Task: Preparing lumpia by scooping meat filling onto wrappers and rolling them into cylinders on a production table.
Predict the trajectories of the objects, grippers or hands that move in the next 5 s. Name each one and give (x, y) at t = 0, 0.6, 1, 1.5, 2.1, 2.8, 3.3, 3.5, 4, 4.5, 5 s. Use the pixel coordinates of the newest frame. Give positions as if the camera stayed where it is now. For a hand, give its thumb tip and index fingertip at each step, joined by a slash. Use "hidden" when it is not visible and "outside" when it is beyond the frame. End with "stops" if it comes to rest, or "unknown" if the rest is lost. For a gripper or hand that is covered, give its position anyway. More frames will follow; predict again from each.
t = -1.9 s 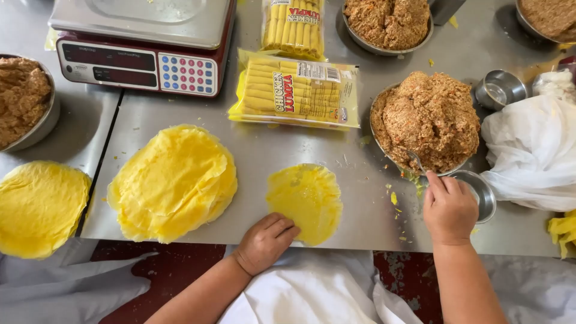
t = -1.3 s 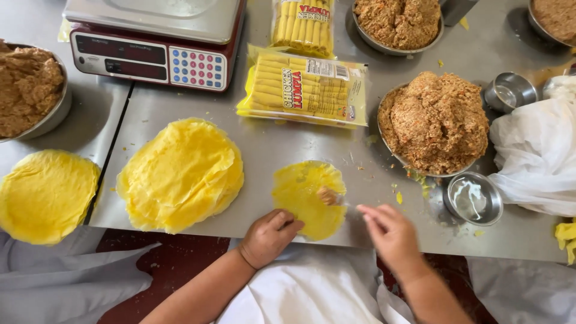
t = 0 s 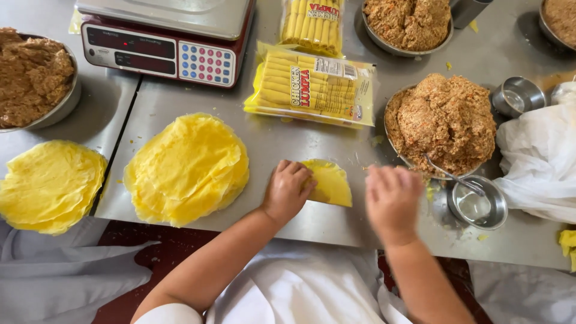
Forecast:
yellow lumpia wrapper: (324, 184) (314, 187) (314, 180) (315, 178) (317, 178) (320, 178) (320, 172) (321, 169) (322, 165) (322, 178) (308, 183)
left hand: (314, 182)/(310, 177) (299, 209)/(300, 195) (299, 197)/(299, 195) (308, 196)/(312, 183) (313, 196)/(316, 192) (312, 186)/(312, 183) (310, 181)/(313, 179) (312, 172)/(317, 172) (313, 159)/(316, 160) (320, 181)/(325, 177) (306, 184)/(305, 174)
right hand: (371, 182)/(370, 169) (325, 213)/(325, 200) (331, 208)/(332, 196) (324, 210)/(318, 194) (323, 209)/(318, 198) (317, 199)/(324, 177) (331, 188)/(327, 179) (333, 181)/(328, 172) (332, 166)/(329, 162) (328, 185)/(326, 172) (312, 192)/(315, 174)

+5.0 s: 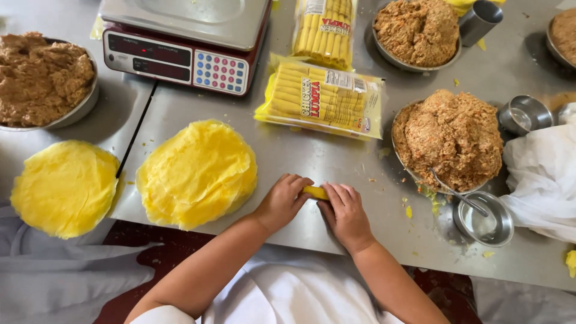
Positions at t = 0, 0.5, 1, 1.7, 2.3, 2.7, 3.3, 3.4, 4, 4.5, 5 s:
metal fork: (459, 194) (459, 194) (459, 194) (459, 194) (459, 194) (459, 194) (459, 194) (459, 194) (442, 185) (434, 165) (439, 182)
yellow lumpia wrapper: (315, 193) (276, 148) (271, 144) stops
yellow lumpia wrapper: hidden hidden hidden (288, 208) (329, 208) (328, 211) (317, 211) (317, 211) (328, 209) stops
left hand: (312, 194)/(312, 184) (281, 140)/(273, 132) (244, 169)/(235, 153) (285, 179)/(296, 183) (306, 227)/(311, 227) (318, 226)/(317, 213) (314, 237)/(308, 196) (313, 237)/(308, 196) (299, 229)/(303, 232) (304, 227)/(306, 226) (306, 228)/(305, 229)
right hand: (319, 202)/(322, 185) (306, 211)/(309, 188) (308, 210)/(310, 188) (338, 204)/(331, 163) (357, 243)/(343, 229) (453, 215)/(468, 211) (310, 207)/(314, 179) (311, 209)/(321, 177) (458, 209)/(452, 185) (456, 189)/(442, 174) (452, 194)/(444, 186)

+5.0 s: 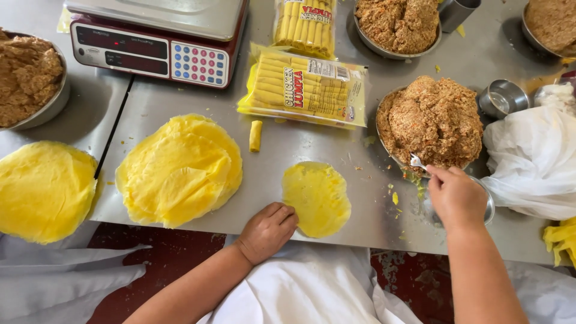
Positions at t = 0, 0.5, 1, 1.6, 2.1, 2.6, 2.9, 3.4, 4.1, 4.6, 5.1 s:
metal fork: (424, 167) (334, 212) (339, 212) (396, 195) (444, 181) stops
yellow lumpia wrapper: (316, 199) (316, 198) (315, 200) (321, 186) (315, 183) (316, 184) (316, 183) (316, 180) (319, 178) (320, 172) (321, 174)
left hand: (295, 219)/(294, 219) (293, 217)/(293, 219) (293, 221)/(294, 223) (311, 193)/(307, 187) (311, 212)/(312, 200) (303, 199)/(299, 198) (295, 198)/(300, 198) (310, 197)/(310, 193) (314, 185)/(312, 182) (310, 172)/(310, 171) (311, 171)/(311, 168)
right hand: (436, 178)/(429, 170) (353, 227)/(343, 215) (359, 217)/(349, 211) (400, 175)/(396, 162) (316, 212)/(320, 200) (334, 203)/(332, 196) (347, 208)/(340, 198) (323, 212)/(315, 200) (321, 195)/(327, 187) (332, 184)/(325, 175) (331, 176)/(330, 169)

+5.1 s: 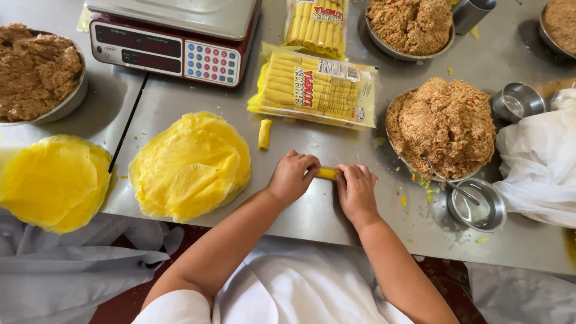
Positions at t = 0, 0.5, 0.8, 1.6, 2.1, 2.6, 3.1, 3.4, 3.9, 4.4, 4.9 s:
yellow lumpia wrapper: (327, 174) (324, 193) (322, 186) (274, 144) (273, 136) stops
yellow lumpia wrapper: hidden hidden hidden hidden (209, 156) (198, 165) (298, 195) (336, 181) (318, 196) stops
stack of yellow wrappers: (190, 167) (190, 167) (190, 167) (190, 167) (190, 167) (190, 167) (190, 167) (190, 167) (190, 167) (188, 168) (173, 173)
left hand: (317, 171)/(317, 168) (318, 199)/(320, 193) (316, 188)/(318, 180) (279, 129)/(271, 121) (207, 161)/(194, 147) (217, 192)/(220, 191) (311, 208)/(312, 201) (313, 172)/(322, 161) (286, 209)/(272, 171) (267, 205)/(251, 168) (241, 221)/(238, 189)
right hand: (337, 176)/(336, 169) (331, 196)/(328, 189) (329, 193)/(329, 182) (314, 197)/(315, 181) (318, 195)/(317, 184) (316, 196)/(313, 190) (296, 228)/(316, 170) (359, 178)/(354, 170) (339, 227)/(331, 213) (346, 227)/(341, 217) (340, 228)/(337, 218)

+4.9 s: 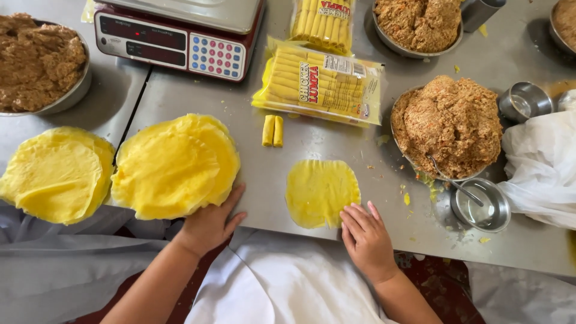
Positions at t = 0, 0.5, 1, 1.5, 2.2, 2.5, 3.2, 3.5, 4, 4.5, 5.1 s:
metal fork: (456, 184) (456, 184) (456, 184) (456, 184) (456, 184) (439, 172) (443, 176) (455, 175) (425, 181) (351, 208) (445, 174)
yellow lumpia wrapper: (322, 193) (322, 191) (318, 201) stops
left hand: (244, 216)/(242, 183) (305, 219)/(311, 220) (308, 224)/(312, 212) (312, 225)/(304, 187) (310, 236)/(303, 185) (302, 238)/(304, 218) (295, 222)/(307, 216) (299, 225)/(300, 224) (300, 224)/(299, 227) (298, 222)/(298, 223) (306, 226)/(303, 222)
right hand: (343, 224)/(340, 214) (351, 219)/(349, 214) (408, 205)/(415, 199) (412, 200)/(412, 190) (322, 207)/(332, 177) (443, 181)/(452, 175) (457, 196)/(451, 179) (473, 195)/(465, 182) (438, 194)/(436, 185) (368, 219)/(360, 210) (455, 188)/(451, 176)

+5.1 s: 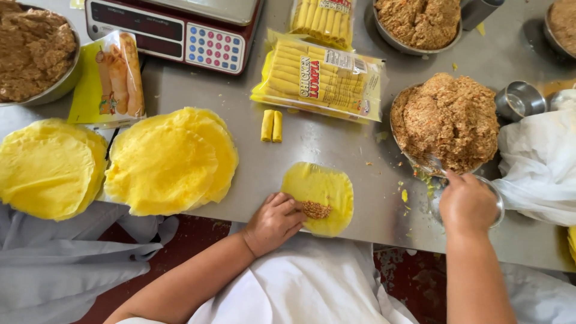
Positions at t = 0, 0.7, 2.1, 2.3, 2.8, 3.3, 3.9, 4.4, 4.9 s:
metal fork: (444, 172) (454, 185) stops
yellow lumpia wrapper: (318, 199) (318, 183) (319, 182) (320, 182) (323, 179) (322, 175) (326, 169) (327, 179) (323, 176)
left hand: (306, 222)/(303, 218) (315, 209)/(315, 200) (309, 199)/(310, 195) (316, 203)/(318, 198) (317, 189)/(314, 185) (315, 174)/(314, 172) (316, 162)/(315, 161) (322, 182)/(325, 175) (319, 182)/(317, 168)
right hand: (453, 186)/(449, 173) (319, 212)/(324, 196) (326, 216)/(313, 207) (327, 211)/(323, 201) (322, 202)/(326, 192) (336, 188)/(331, 179) (337, 169)/(337, 167) (326, 189)/(330, 175) (326, 185)/(330, 172)

